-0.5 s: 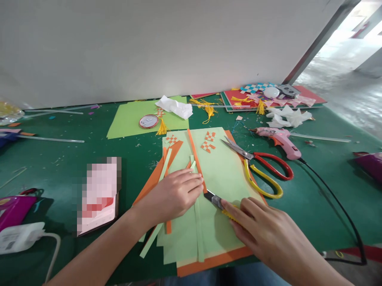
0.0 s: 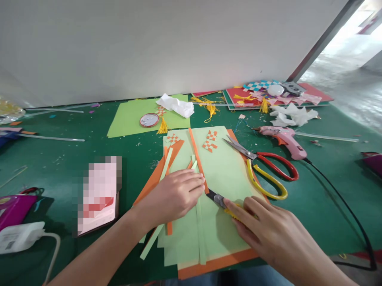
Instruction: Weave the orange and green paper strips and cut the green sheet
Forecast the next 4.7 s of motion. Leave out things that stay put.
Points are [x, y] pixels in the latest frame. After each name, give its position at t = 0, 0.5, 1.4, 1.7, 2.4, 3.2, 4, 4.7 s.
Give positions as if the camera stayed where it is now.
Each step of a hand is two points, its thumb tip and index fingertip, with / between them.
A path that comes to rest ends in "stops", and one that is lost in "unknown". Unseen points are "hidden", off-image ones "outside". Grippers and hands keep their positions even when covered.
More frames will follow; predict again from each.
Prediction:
yellow utility knife: [233, 211] [230, 205] [230, 205] [230, 205] [232, 194] hidden [252, 208] [237, 200]
orange paper strip: [198, 159] [198, 159] [201, 165] stops
light green paper strip: [199, 210] [199, 210] [201, 218] [199, 213] stops
left hand: [200, 194]/[207, 189] [200, 193]/[206, 189] [209, 200]/[210, 196] [208, 193]/[206, 176] [209, 193]/[205, 179] [206, 189]/[206, 178] stops
right hand: [239, 218]/[226, 202] [236, 209]/[224, 195] [237, 212]/[225, 197] [237, 212]/[225, 197] [236, 198]/[226, 185] unknown

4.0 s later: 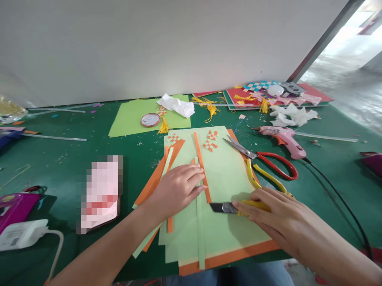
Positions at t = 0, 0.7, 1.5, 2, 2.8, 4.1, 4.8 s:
yellow utility knife: [252, 207] [237, 198] [230, 192] [232, 193] [230, 192] [226, 186] [230, 194]
orange paper strip: [202, 165] [202, 165] [201, 166] [202, 166] [202, 166] [202, 166] [205, 176]
light green paper strip: [199, 211] [199, 211] [198, 202] [199, 204] [199, 204] [199, 204] [202, 209]
right hand: [258, 213]/[235, 205] [240, 204]/[225, 192] [235, 197]/[223, 185] [235, 198]/[224, 186] [233, 196]/[222, 185] [230, 190]/[221, 179] [234, 201]/[223, 186]

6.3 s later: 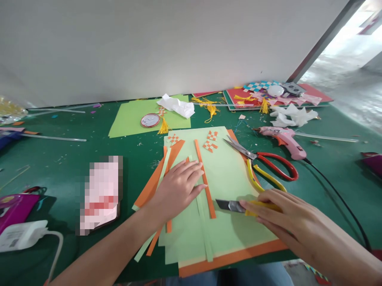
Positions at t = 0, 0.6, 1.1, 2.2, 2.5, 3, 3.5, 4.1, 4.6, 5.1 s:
yellow utility knife: hidden [253, 208] [231, 185] [227, 187] [229, 195] [227, 194] [225, 187] [227, 192] [228, 195] [226, 192]
orange paper strip: [204, 178] [205, 178] [205, 178] [206, 183] [207, 191] [207, 191] [207, 191] [210, 201] [208, 205] [209, 206]
left hand: [206, 185]/[206, 172] [206, 183]/[205, 172] [197, 179]/[205, 173] [204, 184]/[207, 176] [208, 191]/[207, 179] [209, 191]/[205, 173] [209, 191]/[205, 173] [211, 197]/[207, 180] [211, 195]/[206, 171] [211, 195]/[205, 171]

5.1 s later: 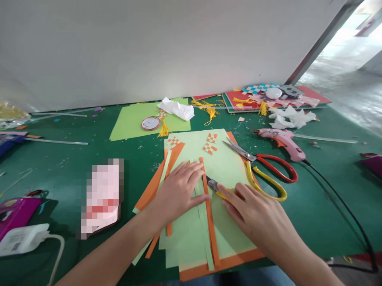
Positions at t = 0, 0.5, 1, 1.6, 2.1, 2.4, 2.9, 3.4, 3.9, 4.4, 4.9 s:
yellow utility knife: [226, 194] [227, 194] [226, 190] [223, 180] [226, 189] [226, 185] [224, 179] [224, 178] [223, 173] [238, 179] [238, 179]
orange paper strip: [209, 208] [209, 208] [209, 209] [209, 209] [212, 220] [212, 221] [212, 221] [211, 220] [211, 220] [207, 213] [200, 194]
light green paper strip: [144, 249] [144, 249] [144, 249] [144, 249] [144, 249] [144, 249] [144, 249] [144, 249] [144, 249] [144, 249] [146, 223]
left hand: [211, 198]/[205, 174] [211, 197]/[205, 172] [212, 198]/[206, 171] [213, 198]/[207, 171] [212, 199]/[207, 175] [212, 198]/[206, 174] [212, 198]/[206, 174] [213, 198]/[206, 173] [211, 198]/[205, 174] [194, 174]/[195, 162] [186, 174]/[183, 181]
right hand: [229, 198]/[220, 185] [231, 201]/[222, 187] [228, 195]/[220, 182] [225, 185]/[218, 173] [228, 195]/[221, 181] [229, 189]/[220, 177] [227, 183]/[219, 173] [227, 181]/[218, 170] [226, 177]/[219, 167] [217, 209]/[209, 193] [202, 207]/[195, 190]

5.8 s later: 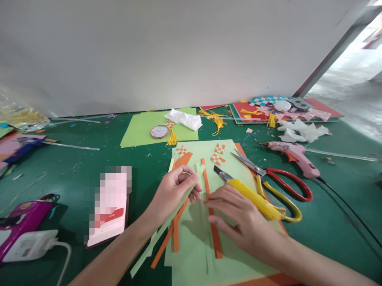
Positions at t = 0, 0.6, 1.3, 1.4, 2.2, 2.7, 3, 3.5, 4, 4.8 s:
orange paper strip: [210, 207] [212, 208] [212, 206] [211, 206] [210, 196] [206, 209] [208, 225] stops
light green paper strip: [167, 222] [220, 225] [218, 230] [217, 233] [217, 233] [218, 235] [233, 221] [230, 214] [224, 206] [215, 189]
light green paper strip: [205, 218] [205, 218] [205, 218] [205, 218] [206, 202] [207, 236] stops
orange paper strip: [172, 227] [172, 227] [172, 234] [171, 234] [181, 209] [184, 214] [187, 219] [188, 243] stops
left hand: [199, 173]/[196, 179] [209, 186]/[206, 181] [190, 179]/[193, 177] [190, 179]/[193, 174] [192, 172]/[189, 162] [199, 175]/[195, 165] [203, 178]/[200, 172] [213, 203]/[223, 204] [220, 217]/[225, 214] [212, 201]/[218, 191]
right hand: [211, 216]/[205, 211] [215, 198]/[223, 213] [211, 215]/[210, 223] [210, 218]/[208, 226] [209, 220]/[210, 230] [210, 224]/[214, 235] [226, 198]/[232, 212] [222, 191]/[217, 189] [226, 189]/[217, 184] [226, 197]/[219, 205]

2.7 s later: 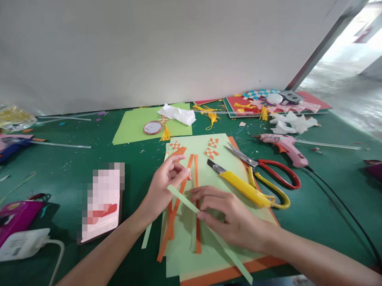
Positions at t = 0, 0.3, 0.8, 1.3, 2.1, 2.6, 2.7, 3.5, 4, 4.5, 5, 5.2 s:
yellow utility knife: [240, 185] [240, 185] [240, 185] [240, 185] [240, 185] [240, 185] [240, 185] [232, 178] [254, 199] [255, 214] [251, 218] [245, 221]
orange paper strip: [198, 201] [200, 216] stops
light green paper strip: [209, 225] [223, 210] [220, 204] [215, 197] [207, 182] [203, 174] [201, 170] stops
orange paper strip: [176, 207] [180, 212] [180, 234] stops
left hand: [190, 169]/[187, 159] [194, 171]/[192, 166] [203, 195]/[213, 195] [210, 208]/[216, 204] [203, 193]/[210, 184] [202, 193]/[208, 183] [201, 190]/[207, 180] [209, 198]/[207, 197] [204, 196]/[208, 196] [204, 196]/[209, 196] [205, 199]/[209, 198] [205, 200]/[208, 199]
right hand: [200, 214]/[204, 225] [215, 189]/[221, 202] [213, 183]/[208, 181] [217, 181]/[209, 176] [217, 188]/[211, 197] [214, 192]/[206, 195] [214, 193]/[208, 200] [225, 176]/[227, 171] [257, 207]/[234, 197] [261, 221]/[233, 212] [255, 227]/[229, 213] [246, 232]/[225, 217]

